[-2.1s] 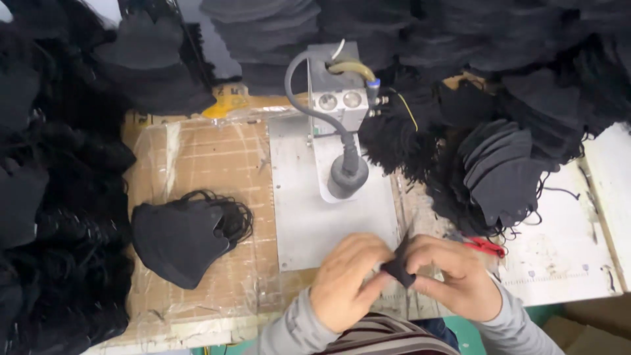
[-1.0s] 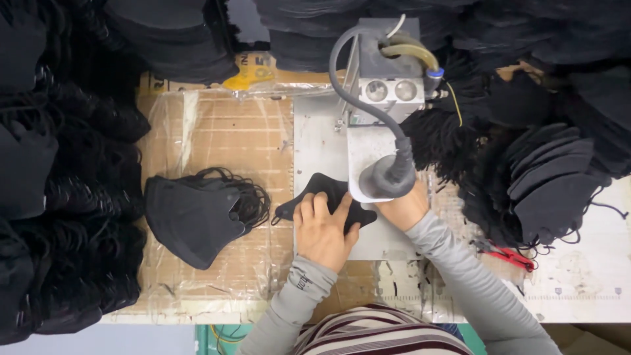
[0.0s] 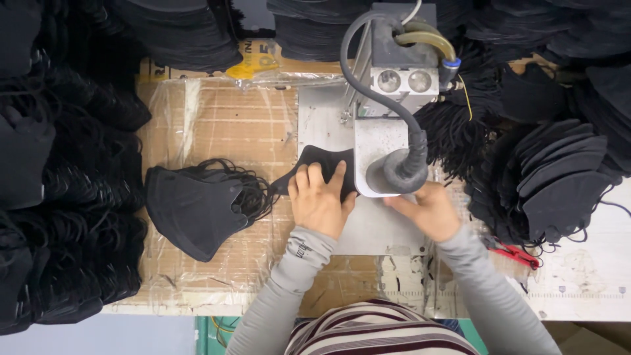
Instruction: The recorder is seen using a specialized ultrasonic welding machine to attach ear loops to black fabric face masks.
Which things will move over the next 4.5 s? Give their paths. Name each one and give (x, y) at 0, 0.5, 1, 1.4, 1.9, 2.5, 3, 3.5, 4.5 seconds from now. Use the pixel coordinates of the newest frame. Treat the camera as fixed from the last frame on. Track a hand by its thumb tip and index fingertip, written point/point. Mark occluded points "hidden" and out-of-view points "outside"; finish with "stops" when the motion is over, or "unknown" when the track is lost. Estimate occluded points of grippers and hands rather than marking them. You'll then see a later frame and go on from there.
black fabric face mask: (323, 172) (321, 170) (321, 181) (209, 203) (201, 206) stops
black fabric face mask: (564, 205) (564, 205) (564, 205) (564, 205) (570, 205) (361, 208) (338, 196) (331, 191) (325, 166)
left hand: (354, 196)/(342, 162) (353, 194)/(340, 159) (337, 198)/(319, 161) (227, 216)/(203, 186) (341, 248)/(340, 227) (349, 240)/(352, 227) (354, 220)/(356, 184) (359, 217)/(354, 184) (355, 190)/(344, 154)
right hand: (389, 203)/(383, 191) (377, 184)/(382, 174) (469, 209)/(495, 195) (539, 220)/(563, 215) (524, 224)/(531, 221) (421, 182)/(418, 177) (413, 169)/(409, 156) (378, 182)/(379, 171) (385, 192)/(385, 178)

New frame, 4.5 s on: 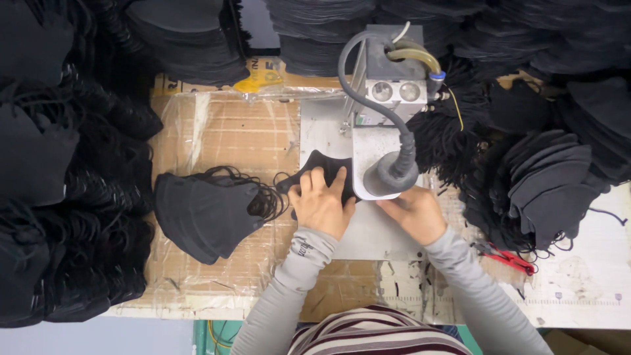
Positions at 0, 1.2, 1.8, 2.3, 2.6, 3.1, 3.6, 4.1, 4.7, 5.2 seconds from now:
black fabric face mask: (325, 177) (324, 186) (201, 217) (182, 233) (182, 233) hidden hidden hidden hidden hidden
small stack of black face masks: (208, 215) (208, 215) (208, 215) (208, 215) (208, 215) (213, 196) (220, 191) (198, 208) (234, 228) (191, 5)
left hand: (353, 202)/(343, 168) (337, 203)/(326, 168) (215, 231)/(197, 202) (266, 247)/(252, 224) (347, 259)/(351, 238) (226, 206)/(147, 207) (222, 204)/(147, 183) (223, 241)/(133, 200) (257, 238)/(206, 196) (206, 45)/(182, 39)
right hand: (382, 203)/(382, 190) (418, 207)/(422, 194) (528, 227)/(558, 220) (518, 220)/(546, 212) (535, 220)/(557, 218) (480, 232)/(490, 219) (297, 229)/(290, 200) (238, 222)/(218, 160) (249, 235)/(223, 174) (342, 249)/(338, 232)

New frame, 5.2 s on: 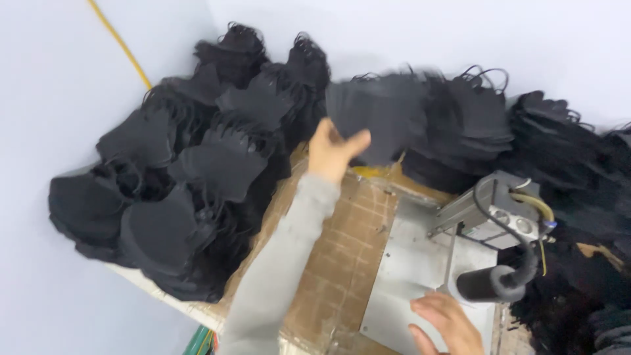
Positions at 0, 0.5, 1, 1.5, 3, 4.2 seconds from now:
small stack of black face masks: (375, 116) (358, 94) (365, 107) stops
black fabric face mask: outside outside outside outside outside (437, 313)
left hand: (366, 138)/(346, 129) (338, 107)/(310, 119) (345, 267)/(342, 258) (394, 315)/(396, 309) (447, 346)/(448, 339) (405, 322)/(412, 307)
right hand: (411, 325)/(418, 305) (455, 327)/(452, 315) unknown

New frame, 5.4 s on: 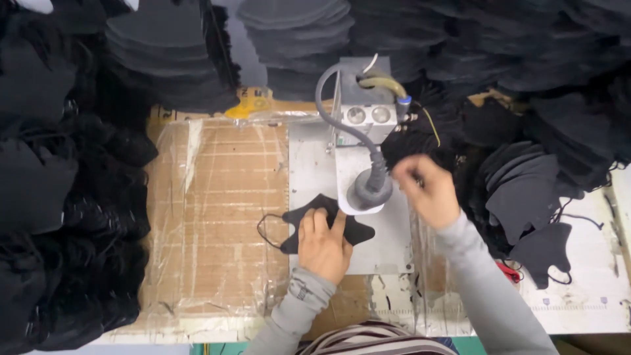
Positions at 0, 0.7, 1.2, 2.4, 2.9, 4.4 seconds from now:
black fabric face mask: (328, 224) (325, 220) (323, 218) (312, 198) (321, 218) (230, 229)
black fabric face mask: (542, 251) (542, 251) (542, 251) (542, 251) (542, 251) (360, 244)
left hand: (346, 240)/(341, 210) (352, 239)/(343, 205) (349, 237)/(342, 205) (342, 214)/(329, 182) (300, 227)/(298, 199) (339, 275)/(343, 259)
right hand: (400, 172)/(399, 166) (371, 208)/(369, 197) (372, 208)/(370, 198) (373, 206)/(373, 197) (498, 248)/(540, 238) (413, 267)/(408, 252)

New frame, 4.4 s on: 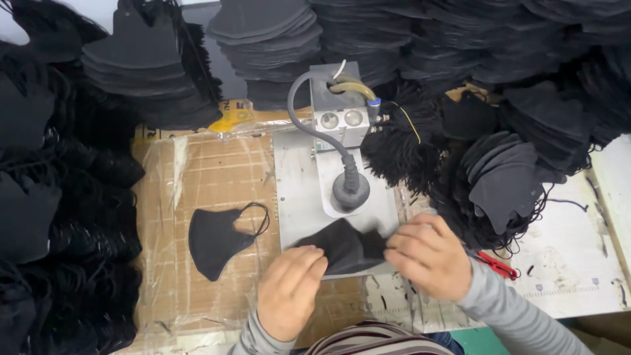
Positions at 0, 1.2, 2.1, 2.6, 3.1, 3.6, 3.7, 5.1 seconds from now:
black fabric face mask: (342, 247) (313, 225) (301, 208) (300, 207) (300, 206) (299, 205) (300, 205) (219, 247)
black fabric face mask: (507, 194) (507, 194) (507, 194) (507, 194) (507, 194) (507, 194) (507, 194) (377, 273)
left hand: (324, 278)/(326, 262) (341, 246)/(330, 213) (332, 229)/(318, 197) (332, 227)/(318, 195) (331, 226)/(318, 194) (330, 225)/(316, 192) (330, 224)/(316, 192) (377, 298)/(366, 262)
right hand: (395, 264)/(387, 249) (348, 211)/(349, 199) (365, 225)/(357, 217) (361, 224)/(359, 211) (355, 219)/(355, 204) (353, 215)/(354, 204) (353, 216)/(354, 204) (386, 284)/(388, 277)

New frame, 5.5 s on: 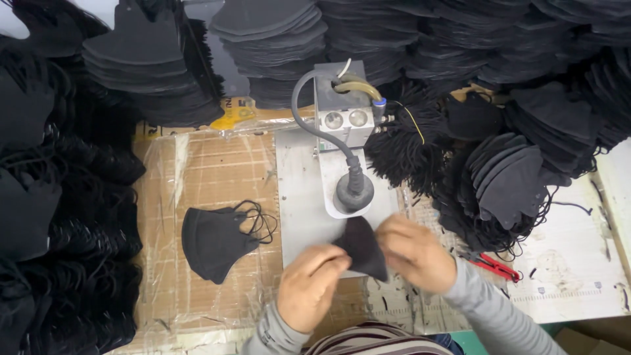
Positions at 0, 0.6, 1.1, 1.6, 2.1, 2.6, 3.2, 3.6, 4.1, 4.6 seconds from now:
black fabric face mask: (361, 247) (319, 229) (315, 222) (311, 222) (303, 211) (299, 205) (298, 203) (265, 245) (208, 235) (209, 243)
black fabric face mask: (513, 190) (513, 190) (513, 190) (513, 190) (513, 190) (513, 190) (513, 190) (513, 190) (544, 177) (355, 243)
black elastic ear loop: hidden hidden hidden hidden (377, 239) (356, 239) (330, 239) (311, 238) hidden hidden
left hand: (340, 272)/(342, 260) (339, 246)/(327, 226) (339, 243)/(330, 214) (337, 243)/(327, 214) (330, 231)/(317, 202) (329, 225)/(315, 196) (328, 223)/(311, 192) (239, 252)/(236, 228) (207, 245)/(191, 224) (333, 272)/(335, 263)
right hand: (380, 259)/(381, 246) (379, 174)/(376, 169) (356, 212)/(361, 201) (353, 210)/(355, 195) (375, 232)/(366, 228) (364, 214)/(364, 201) (365, 212)/(364, 202) (477, 209)/(503, 193) (526, 218)/(532, 216) (395, 242)/(394, 233)

